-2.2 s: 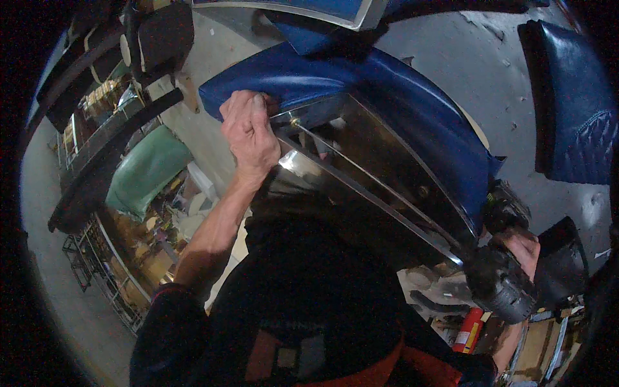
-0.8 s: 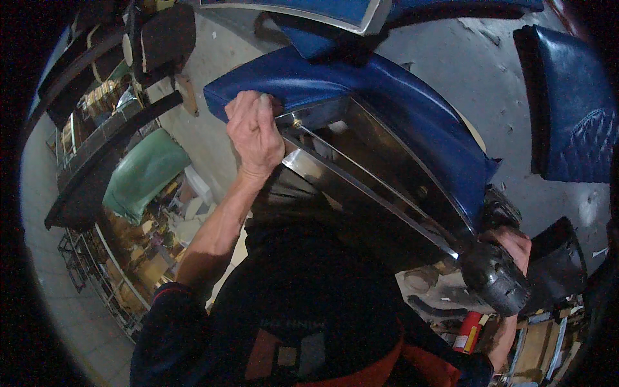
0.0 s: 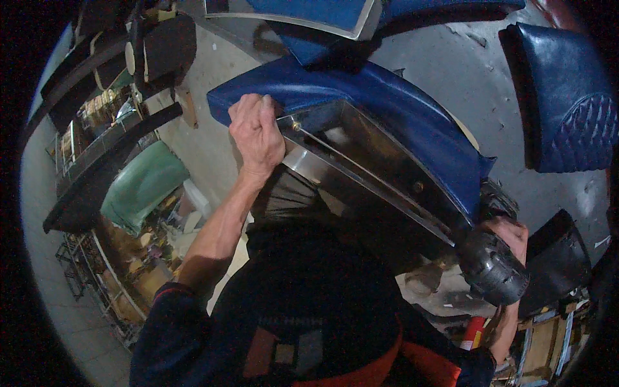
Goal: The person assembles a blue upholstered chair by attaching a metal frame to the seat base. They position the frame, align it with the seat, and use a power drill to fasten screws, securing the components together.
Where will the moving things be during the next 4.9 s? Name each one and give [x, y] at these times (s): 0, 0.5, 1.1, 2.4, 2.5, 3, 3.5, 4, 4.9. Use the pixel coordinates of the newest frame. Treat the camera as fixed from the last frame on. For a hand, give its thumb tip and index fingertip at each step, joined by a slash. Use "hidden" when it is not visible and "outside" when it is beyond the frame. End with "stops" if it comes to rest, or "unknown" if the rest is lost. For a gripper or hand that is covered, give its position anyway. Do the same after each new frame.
cordless drill with long bit: [489, 253] [494, 250] [494, 253] [457, 306] [428, 338] [405, 281] [398, 253] [369, 281] [369, 281]
blue upholstered chair panel with metal frame: [364, 143] [362, 146] [362, 146] [388, 139] [387, 147] [359, 131] [348, 169] [332, 288] [326, 249]
left hand: [269, 96]/[273, 110] [270, 95]/[273, 111] [267, 96]/[272, 108] [293, 107]/[295, 81] [284, 121]/[289, 90] [244, 100]/[238, 71] [241, 135]/[221, 96] [264, 247]/[243, 243] [324, 250]/[309, 231]
right hand: [475, 247]/[479, 230] [481, 242]/[483, 223] [489, 239]/[498, 214] [466, 291]/[474, 281] [438, 326]/[448, 312] [399, 267]/[404, 276] [393, 250]/[395, 258] [362, 291]/[378, 322] [342, 247]/[333, 249]

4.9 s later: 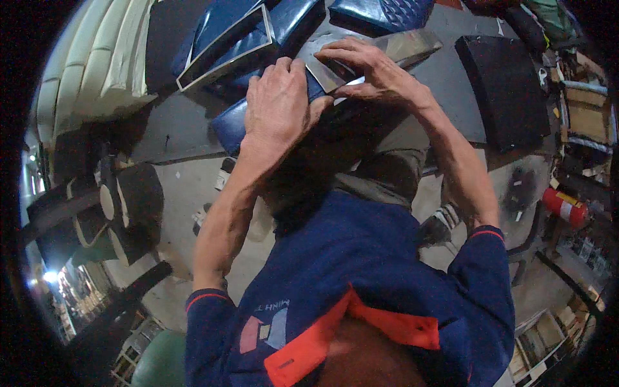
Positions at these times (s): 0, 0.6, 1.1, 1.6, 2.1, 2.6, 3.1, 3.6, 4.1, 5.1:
cordless drill with long bit: [435, 235] [435, 235] [435, 235] [435, 235] [423, 233] [460, 267] [535, 169] [448, 26] [403, 27] [409, 37]
blue upholstered chair panel with metal frame: [327, 97] [330, 82] [338, 70] [348, 70] [338, 77] [321, 95] [317, 93] [319, 105] [317, 99] [318, 100]
left hand: [327, 99]/[299, 64] [311, 79]/[281, 69] [306, 76]/[275, 66] [281, 63]/[263, 47] [288, 80]/[273, 50] [253, 117]/[244, 92] [252, 74]/[249, 86] [256, 114]/[256, 121] [254, 110]/[255, 116] [254, 110]/[255, 117]
right hand: [336, 94]/[315, 55] [321, 14]/[333, 25] [324, 7]/[335, 10] [475, 201]/[484, 206] [425, 234]/[429, 244] [471, 259]/[463, 260] [537, 182]/[532, 172] [462, 61]/[450, 55] [426, 57]/[412, 52] [422, 63]/[411, 60]

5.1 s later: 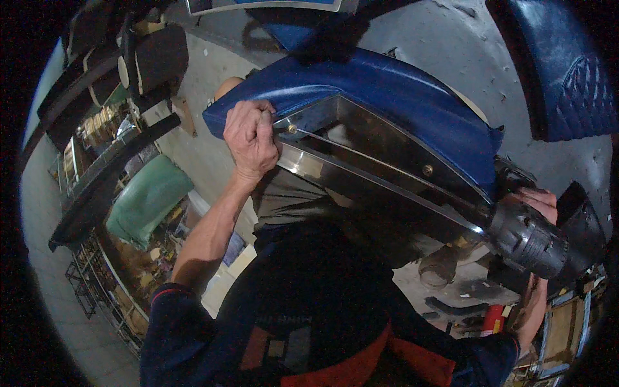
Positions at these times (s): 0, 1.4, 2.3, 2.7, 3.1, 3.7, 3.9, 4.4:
cordless drill with long bit: [522, 228] [522, 235] [518, 231] [517, 234] [536, 294] [400, 361] [387, 326] [397, 271]
blue upholstered chair panel with metal frame: [365, 135] [367, 135] [365, 139] [365, 131] [384, 132] [393, 120] [404, 126] [394, 105]
left hand: [268, 111]/[268, 118] [270, 108]/[267, 115] [271, 115]/[269, 122] [270, 112]/[270, 111] [256, 100]/[259, 101] [281, 105]/[283, 72] [272, 96]/[275, 58] [263, 92]/[252, 59]
right hand: [508, 223]/[508, 199] [508, 224]/[510, 200] [499, 228]/[503, 204] [501, 227]/[505, 202] [516, 263]/[534, 249] [419, 345]/[425, 344] [407, 308]/[409, 306] [409, 266]/[408, 262]

